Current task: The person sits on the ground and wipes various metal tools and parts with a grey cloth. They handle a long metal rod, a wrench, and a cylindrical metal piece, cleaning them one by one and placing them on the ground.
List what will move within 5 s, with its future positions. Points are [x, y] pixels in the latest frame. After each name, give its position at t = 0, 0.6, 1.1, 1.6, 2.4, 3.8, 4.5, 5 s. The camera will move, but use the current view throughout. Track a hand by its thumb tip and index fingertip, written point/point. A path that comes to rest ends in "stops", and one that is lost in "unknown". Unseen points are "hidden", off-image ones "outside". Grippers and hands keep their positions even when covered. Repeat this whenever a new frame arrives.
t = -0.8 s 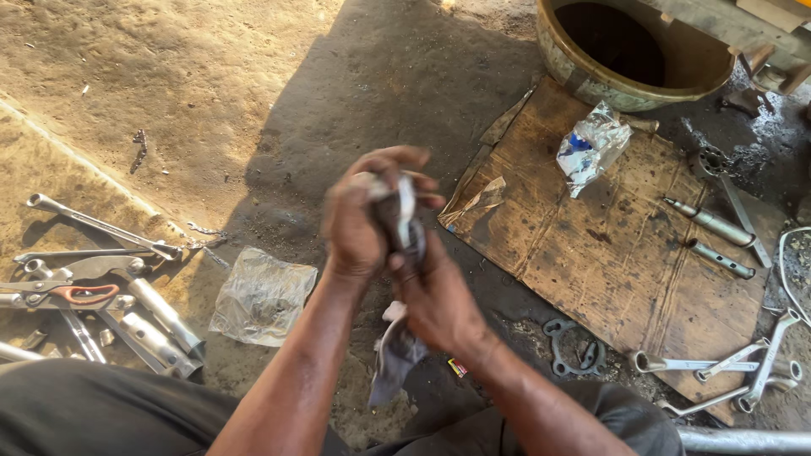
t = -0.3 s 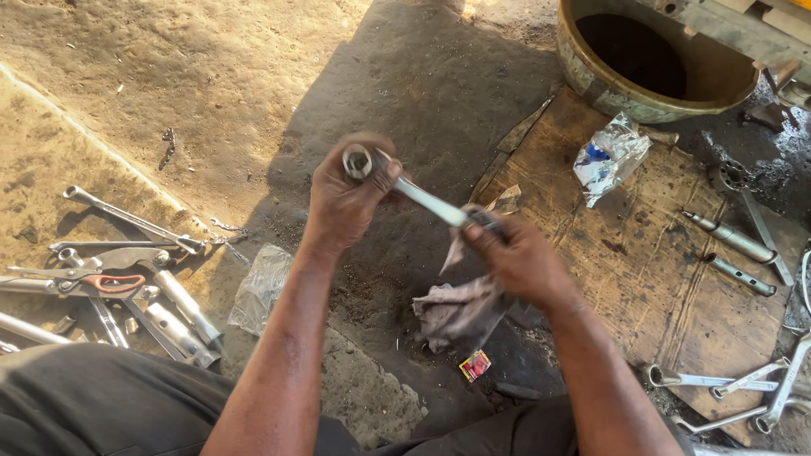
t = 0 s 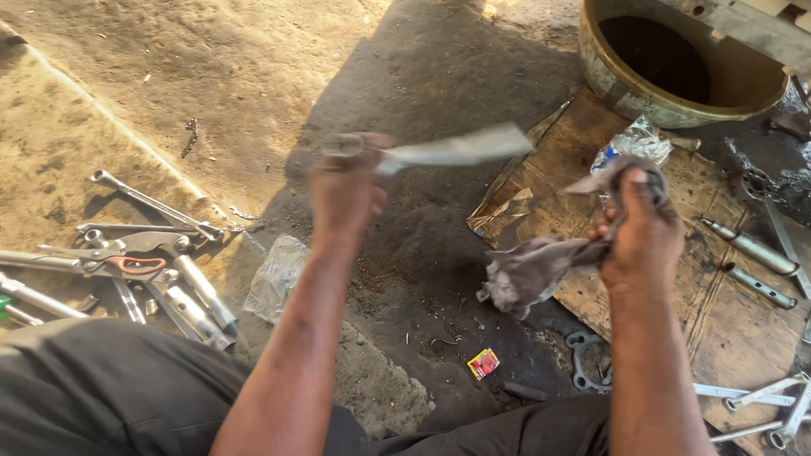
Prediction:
grey cloth: [564, 253] [540, 257] [527, 240] [510, 257] [469, 201] [486, 200] [488, 192] [502, 202]
long-handled socket wrench: [428, 152] [104, 235] [148, 229] stops
short metal tube spanner with holes: [759, 286] [759, 286] [759, 286] [759, 286] [769, 299] [532, 177] [521, 172] hidden
left hand: [373, 148]/[383, 151] [126, 248]/[108, 258] [306, 169]/[277, 160] [522, 226]/[521, 194] [431, 185]/[475, 164] [495, 181]/[496, 174] [481, 188]/[481, 168] [492, 189]/[508, 182]
right hand: [629, 175]/[620, 181] [564, 208]/[558, 210] [559, 204]/[535, 201] [531, 198]/[526, 179] [731, 300]/[745, 303] [485, 254]/[478, 236] [500, 226]/[508, 208] [500, 225]/[515, 182]

